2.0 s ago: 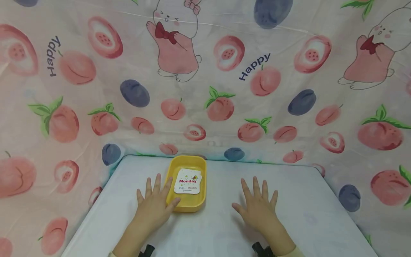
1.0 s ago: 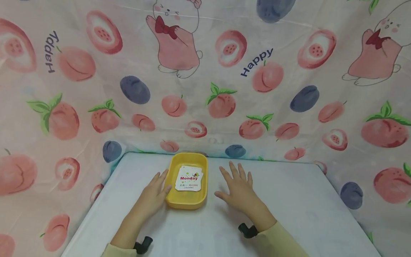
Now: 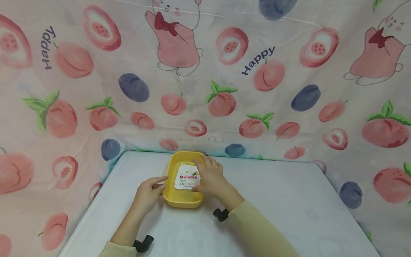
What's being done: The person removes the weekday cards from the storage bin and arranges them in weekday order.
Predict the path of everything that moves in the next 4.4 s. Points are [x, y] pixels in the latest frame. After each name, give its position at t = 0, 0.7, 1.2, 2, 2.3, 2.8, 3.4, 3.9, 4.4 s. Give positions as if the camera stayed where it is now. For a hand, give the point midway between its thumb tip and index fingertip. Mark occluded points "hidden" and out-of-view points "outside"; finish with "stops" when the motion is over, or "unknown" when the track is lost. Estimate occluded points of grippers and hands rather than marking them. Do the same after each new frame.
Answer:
right hand: [193, 174] [185, 176] [184, 175] [185, 179] [185, 178] [186, 178] [187, 174] [189, 170] [195, 168]

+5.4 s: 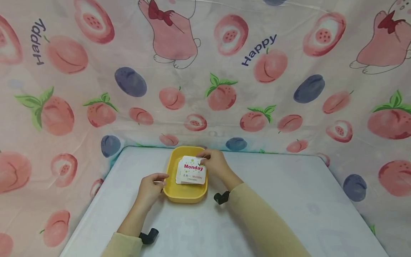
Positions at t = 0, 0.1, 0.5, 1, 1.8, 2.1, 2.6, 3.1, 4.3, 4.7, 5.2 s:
white Monday card: [193, 170] [195, 169] [201, 164] [213, 164] [222, 171] [221, 175] stops
right hand: [200, 159] [202, 158] [209, 153] [220, 153] [228, 160] [227, 164] [227, 166] [227, 167] [225, 154] [217, 155] [207, 151]

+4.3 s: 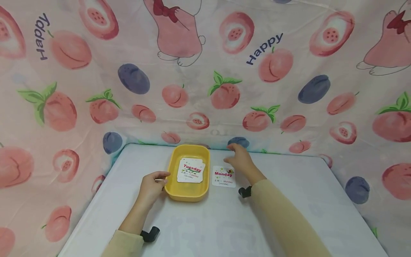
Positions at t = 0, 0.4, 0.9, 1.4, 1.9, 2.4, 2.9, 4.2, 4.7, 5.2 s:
white Tuesday card: [191, 171] [191, 171] [191, 171] [191, 171] [191, 171] [191, 171] [191, 171] [187, 167] [187, 165] [187, 164]
right hand: [226, 153] [219, 154] [209, 150] [198, 151] [188, 152] [185, 158] [184, 161] [186, 165] [186, 162] [187, 158]

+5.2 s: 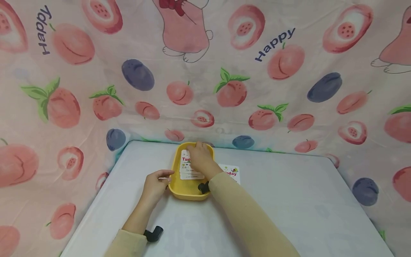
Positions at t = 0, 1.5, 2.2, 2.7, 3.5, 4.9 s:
white Tuesday card: [191, 162] [198, 160] [217, 159] [230, 163] [249, 174] [254, 179]
right hand: [191, 155] [204, 149] [224, 147] [238, 152] [255, 162] [257, 169]

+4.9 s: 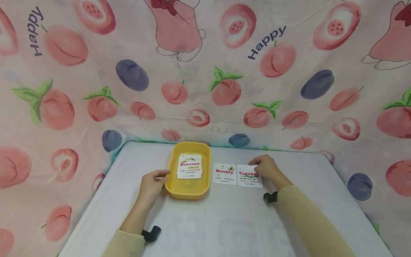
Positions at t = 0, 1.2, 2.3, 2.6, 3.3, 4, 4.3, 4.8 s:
right hand: [253, 167] [254, 163] [240, 154] [234, 153] [215, 155] [198, 158] [193, 161] [188, 162]

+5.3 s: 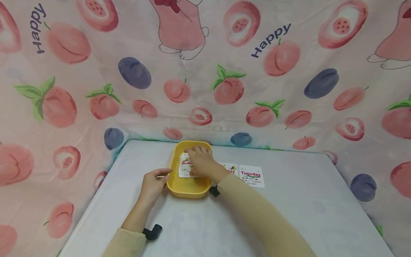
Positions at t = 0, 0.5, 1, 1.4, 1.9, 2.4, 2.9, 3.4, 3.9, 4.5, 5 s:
white Wednesday card: [190, 165] [190, 165] [190, 165] [189, 166] [190, 165] [190, 165] [189, 164] [190, 164] [191, 166] [195, 164] [204, 159]
right hand: [188, 162] [189, 163] [188, 164] [188, 164] [189, 164] [188, 164] [189, 160] [194, 156] [197, 157] [202, 154] [211, 148]

